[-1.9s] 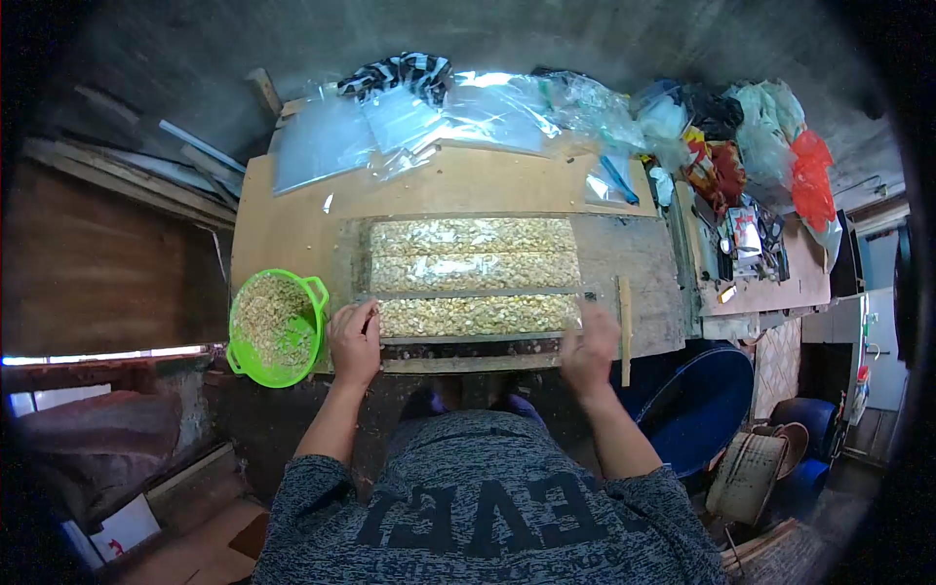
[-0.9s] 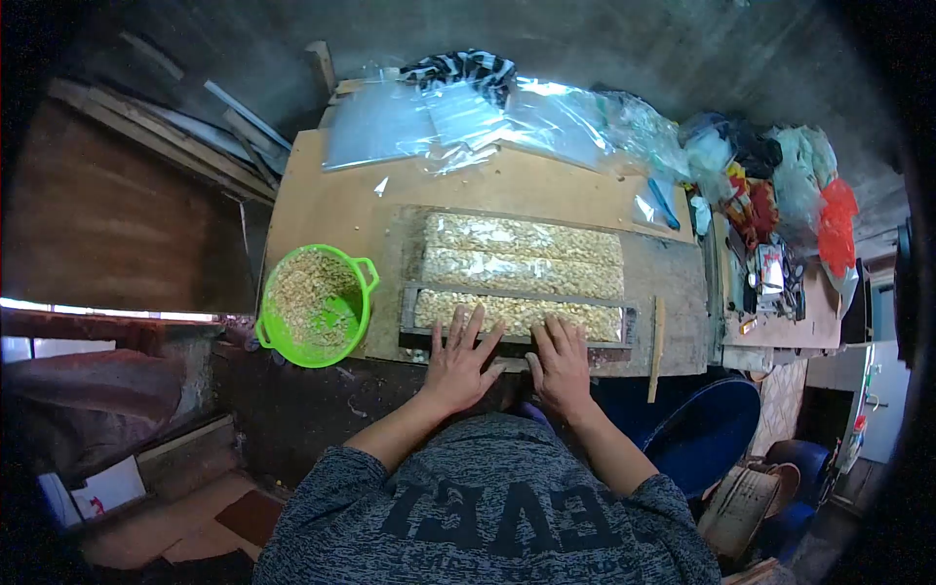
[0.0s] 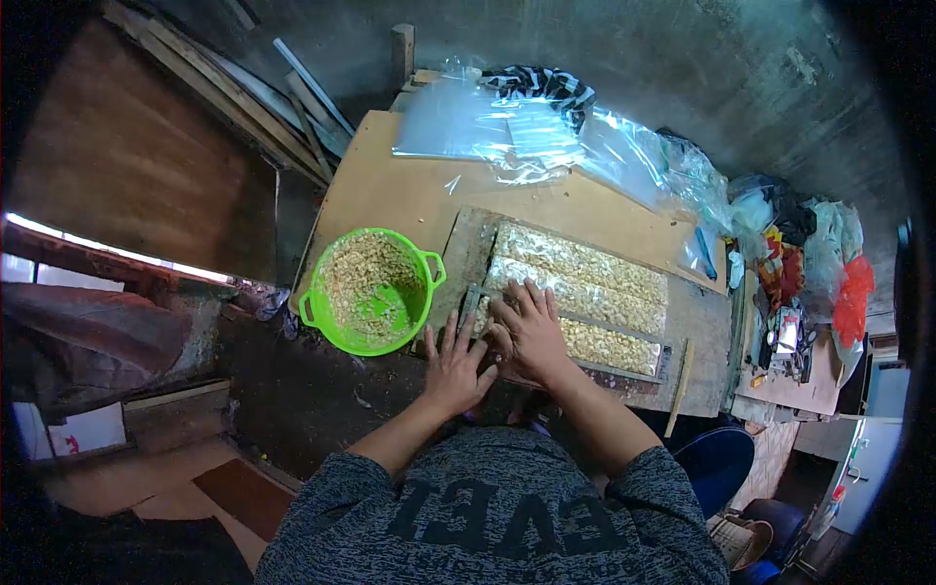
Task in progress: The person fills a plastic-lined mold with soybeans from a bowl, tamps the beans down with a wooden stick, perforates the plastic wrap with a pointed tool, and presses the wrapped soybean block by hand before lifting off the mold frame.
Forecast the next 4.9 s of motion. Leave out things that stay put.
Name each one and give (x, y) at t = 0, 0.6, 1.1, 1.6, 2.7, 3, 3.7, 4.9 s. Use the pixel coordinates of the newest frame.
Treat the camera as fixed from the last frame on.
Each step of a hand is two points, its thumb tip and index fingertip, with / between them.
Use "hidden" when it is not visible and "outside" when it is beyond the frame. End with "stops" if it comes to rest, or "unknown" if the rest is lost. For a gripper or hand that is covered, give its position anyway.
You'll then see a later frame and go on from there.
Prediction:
left hand: (496, 368)/(486, 335) (497, 363)/(491, 316) (492, 344)/(492, 291) (550, 342)/(556, 311) (588, 358)/(608, 339) (576, 358)/(594, 336) (503, 329)/(515, 318) (577, 377)/(598, 347)
right hand: (494, 329)/(497, 297) (509, 312)/(509, 288) (507, 339)/(507, 317) (656, 379)/(670, 358) (630, 363)/(639, 340) (629, 363)/(638, 341) (631, 367)/(630, 347) (622, 383)/(625, 362)

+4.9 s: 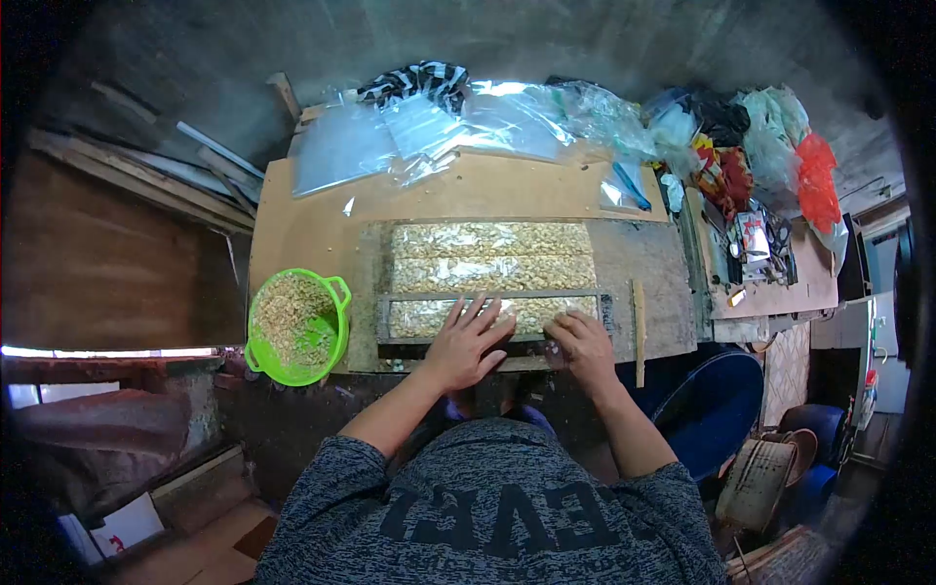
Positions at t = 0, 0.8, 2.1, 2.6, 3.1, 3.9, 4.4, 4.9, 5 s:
small pointed tool: hidden hidden (641, 205) (634, 261) (565, 323) (502, 322) (586, 334) (602, 324) (595, 319)
left hand: (504, 354)/(515, 319) (499, 364)/(510, 327) (497, 358)/(507, 324) (499, 358)/(506, 324) (496, 361)/(504, 330) (493, 361)/(501, 328) (521, 362)/(526, 324) (567, 364)/(576, 327) (567, 365)/(576, 327)
right hand: (556, 347)/(550, 325) (645, 329)/(643, 319) (645, 219)/(644, 212) (640, 266)/(640, 259) (569, 325)/(566, 321) (511, 338)/(507, 322) (590, 342)/(590, 334) (608, 332)/(608, 325) (601, 326)/(600, 317)

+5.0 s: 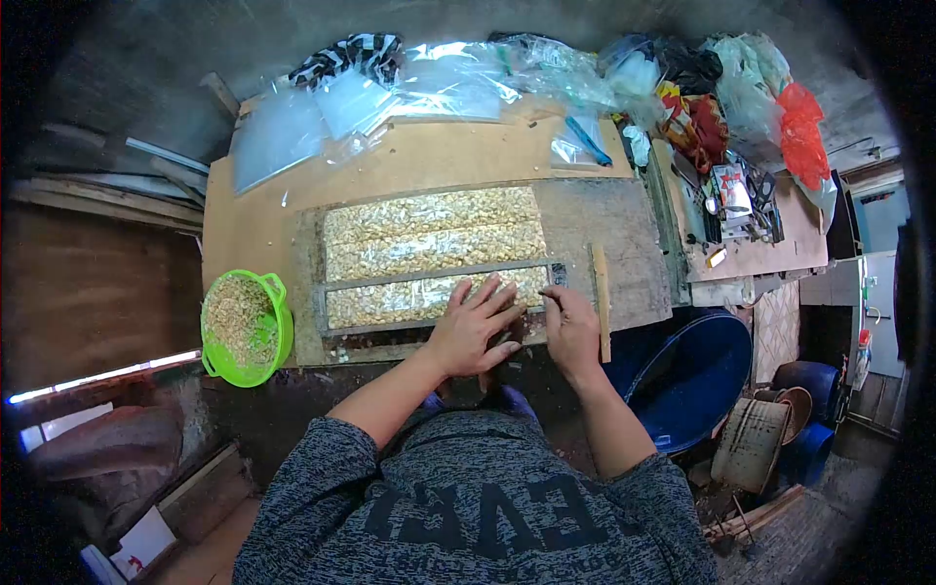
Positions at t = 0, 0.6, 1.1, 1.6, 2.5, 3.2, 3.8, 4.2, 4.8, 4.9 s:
small pointed tool: (543, 294) (535, 295) (516, 299) (478, 299) (417, 303) (401, 304) (369, 310) (357, 314) (334, 316) (336, 317)
left hand: (515, 347)/(522, 304) (501, 350)/(506, 311) (488, 355)/(492, 316) (467, 353)/(467, 315) (397, 357)/(397, 322) (367, 358)/(366, 323) (363, 360)/(362, 327) (361, 362)/(360, 331) (345, 365)/(338, 331) (345, 366)/(339, 334)
right hand: (550, 301)/(549, 291) (542, 302)/(541, 292) (522, 305)/(521, 294) (485, 305)/(483, 294) (422, 310)/(421, 300) (407, 310)/(406, 298) (377, 316)/(372, 307) (366, 324)/(357, 309) (341, 331)/(335, 310) (346, 331)/(338, 316)

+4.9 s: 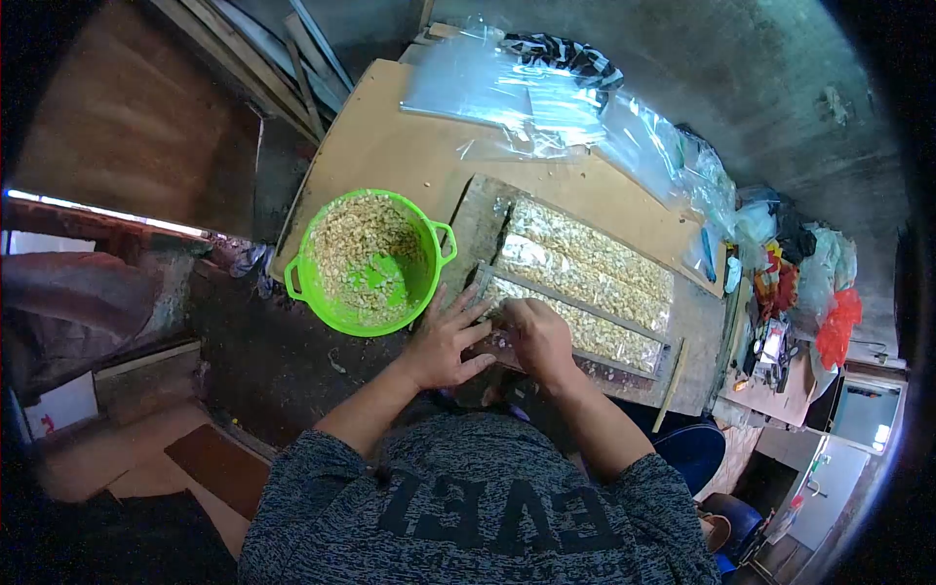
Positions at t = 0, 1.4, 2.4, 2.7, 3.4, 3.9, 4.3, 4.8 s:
small pointed tool: (502, 309) (550, 312) (659, 352) (674, 359) (589, 361) (559, 346) (551, 339) (572, 350)
left hand: (489, 360)/(491, 325) (486, 366)/(490, 323) (530, 379)/(538, 336) (514, 378)/(520, 336) (490, 344)/(485, 299) (494, 348)/(492, 310) (488, 345)/(484, 306) (508, 338)/(506, 292)
right hand: (505, 327)/(506, 309) (553, 321)/(554, 310) (657, 357)/(659, 349) (674, 368)/(677, 358) (595, 367)/(598, 361) (565, 357)/(567, 346) (557, 352)/(559, 341) (576, 361)/(579, 351)

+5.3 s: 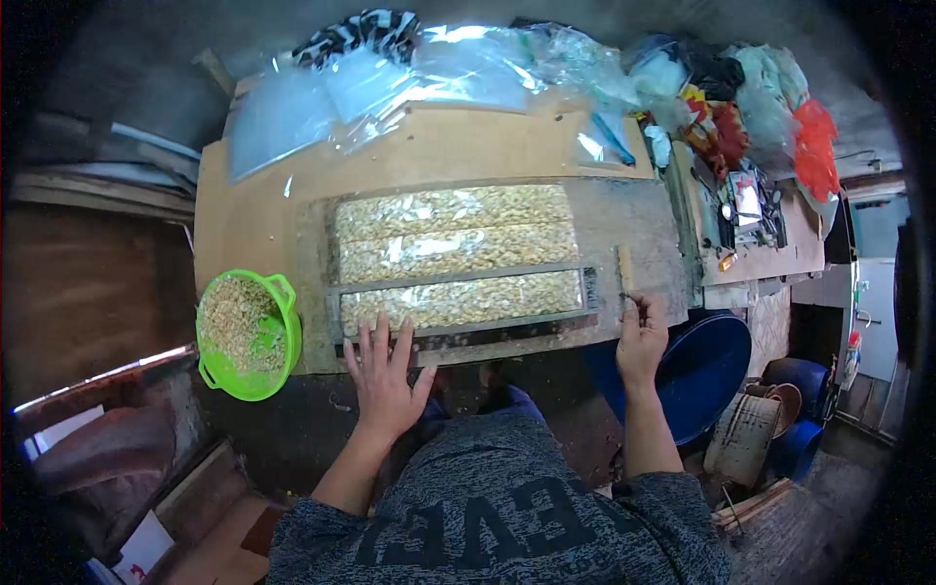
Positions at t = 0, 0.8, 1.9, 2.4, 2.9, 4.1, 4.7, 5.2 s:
rectangular wooden mold frame: (465, 304) (465, 304) (465, 304) (465, 304) (465, 304) (464, 295) (461, 350) (465, 334)
flat wooden stick: (627, 290) (627, 290) (627, 290) (627, 290) (631, 308) stops
small pointed tool: (624, 295) (627, 192) (618, 181) (624, 187) hidden hidden hidden hidden
left hand: (429, 368)/(405, 322) (415, 412)/(378, 377) (438, 418)/(401, 388) (430, 413)/(391, 384) (397, 385)/(351, 354) (341, 351)/(312, 327) (349, 394)/(324, 371) (353, 382)/(326, 358)
right hand: (628, 302)/(629, 296) (625, 192)/(626, 188) (618, 183)/(621, 182) (628, 199)/(633, 192) (634, 290)/(639, 272) (610, 317)/(612, 297) (596, 363)/(597, 346) (596, 345)/(599, 328)

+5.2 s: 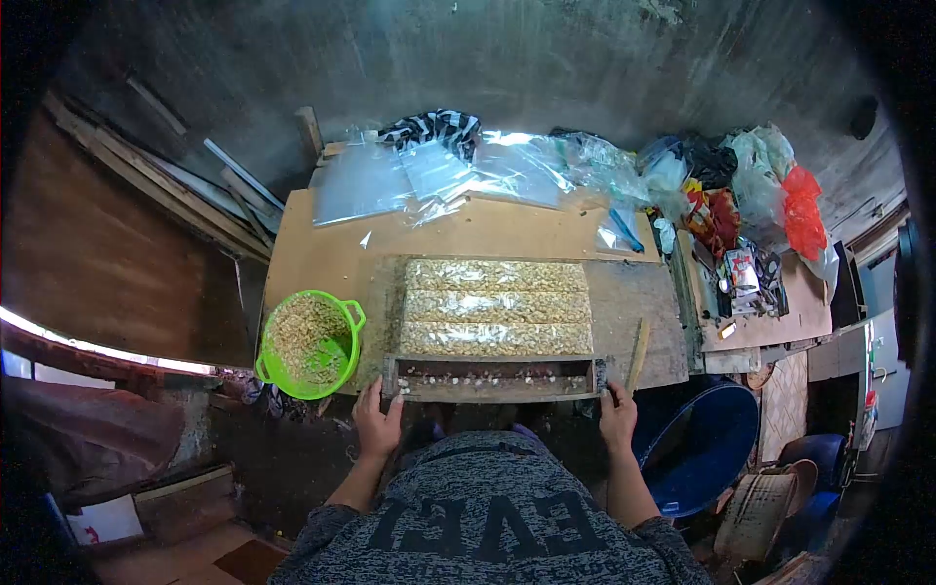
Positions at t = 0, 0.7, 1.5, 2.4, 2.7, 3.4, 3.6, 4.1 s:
left hand: (399, 398)/(378, 376) (401, 398)/(377, 375) (402, 398)/(380, 376) (401, 401)/(376, 374) (388, 417)/(366, 393) (394, 435)/(381, 414) (393, 433)/(381, 414) (411, 426)/(406, 415)
right hand: (604, 394)/(607, 380) (598, 344)/(598, 350) (594, 346)/(600, 354) (586, 384)/(599, 362) (456, 389)/(447, 370) (419, 391)/(407, 378) (418, 392)/(416, 381) (416, 391)/(405, 379)

